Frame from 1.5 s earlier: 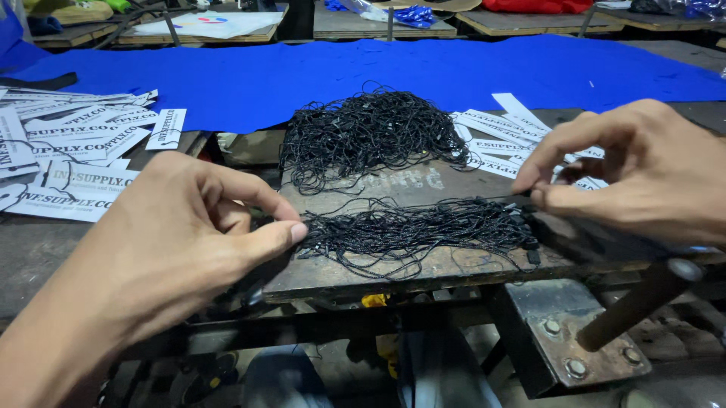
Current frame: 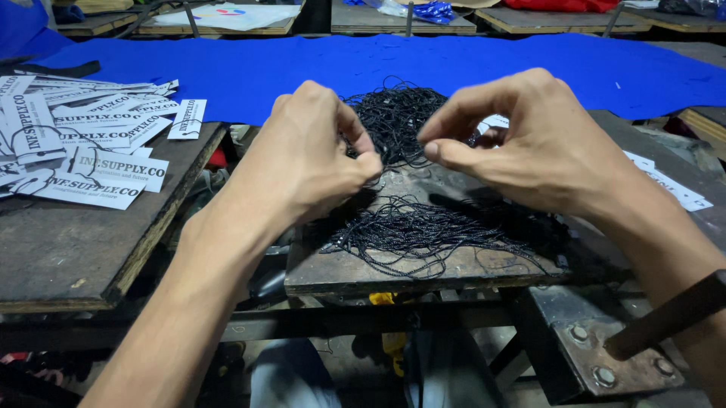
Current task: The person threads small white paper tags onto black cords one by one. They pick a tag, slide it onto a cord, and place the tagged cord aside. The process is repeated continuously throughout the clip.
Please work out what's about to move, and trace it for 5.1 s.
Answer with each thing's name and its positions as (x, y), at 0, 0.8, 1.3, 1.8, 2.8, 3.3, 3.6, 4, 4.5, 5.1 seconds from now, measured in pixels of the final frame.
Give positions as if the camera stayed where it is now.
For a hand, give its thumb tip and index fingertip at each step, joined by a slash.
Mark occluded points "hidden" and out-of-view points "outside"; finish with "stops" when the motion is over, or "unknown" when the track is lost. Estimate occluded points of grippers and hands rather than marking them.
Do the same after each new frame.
black cord with plastic ends: (386, 169) (397, 157) (394, 146) (422, 168) (417, 161) (429, 196) (435, 211) hidden hidden hidden
black cord with plastic ends: hidden hidden hidden hidden hidden hidden hidden hidden (378, 182) (395, 164)
left hand: (362, 160)/(371, 176) (400, 135)/(396, 158) (345, 146)/(356, 148) (406, 163)/(405, 178) (326, 164)/(317, 180) (338, 210)/(329, 220) (346, 233)/(330, 241) (327, 175)/(331, 183) (380, 183)/(359, 185) (394, 143)/(387, 159)
right hand: (430, 149)/(423, 151) (393, 161)/(392, 132) (447, 124)/(427, 114) (424, 147)/(419, 127) (512, 161)/(510, 143) (543, 199)/(529, 174) (546, 207)/(532, 185) (537, 175)/(534, 155) (463, 173)/(461, 158) (414, 159)/(403, 144)

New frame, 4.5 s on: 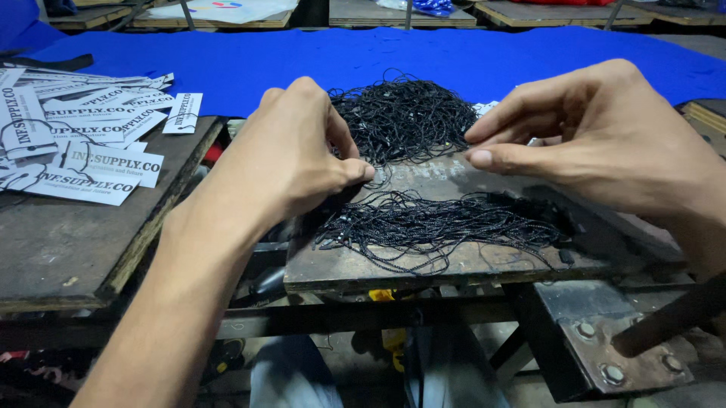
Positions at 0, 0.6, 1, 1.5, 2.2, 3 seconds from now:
black cord with plastic ends: (380, 176) (398, 157) (420, 158) (420, 156) (458, 147) (433, 148)
left hand: (383, 177)/(360, 178) (397, 135)/(390, 151) (428, 137)/(407, 170) (360, 170)/(355, 177) (427, 178)/(426, 193) (319, 161)/(320, 184)
right hand: (469, 166)/(466, 150) (417, 151)/(406, 136) (422, 140)/(418, 136) (462, 143)/(468, 144) (478, 125)/(488, 128) (528, 143)/(537, 143)

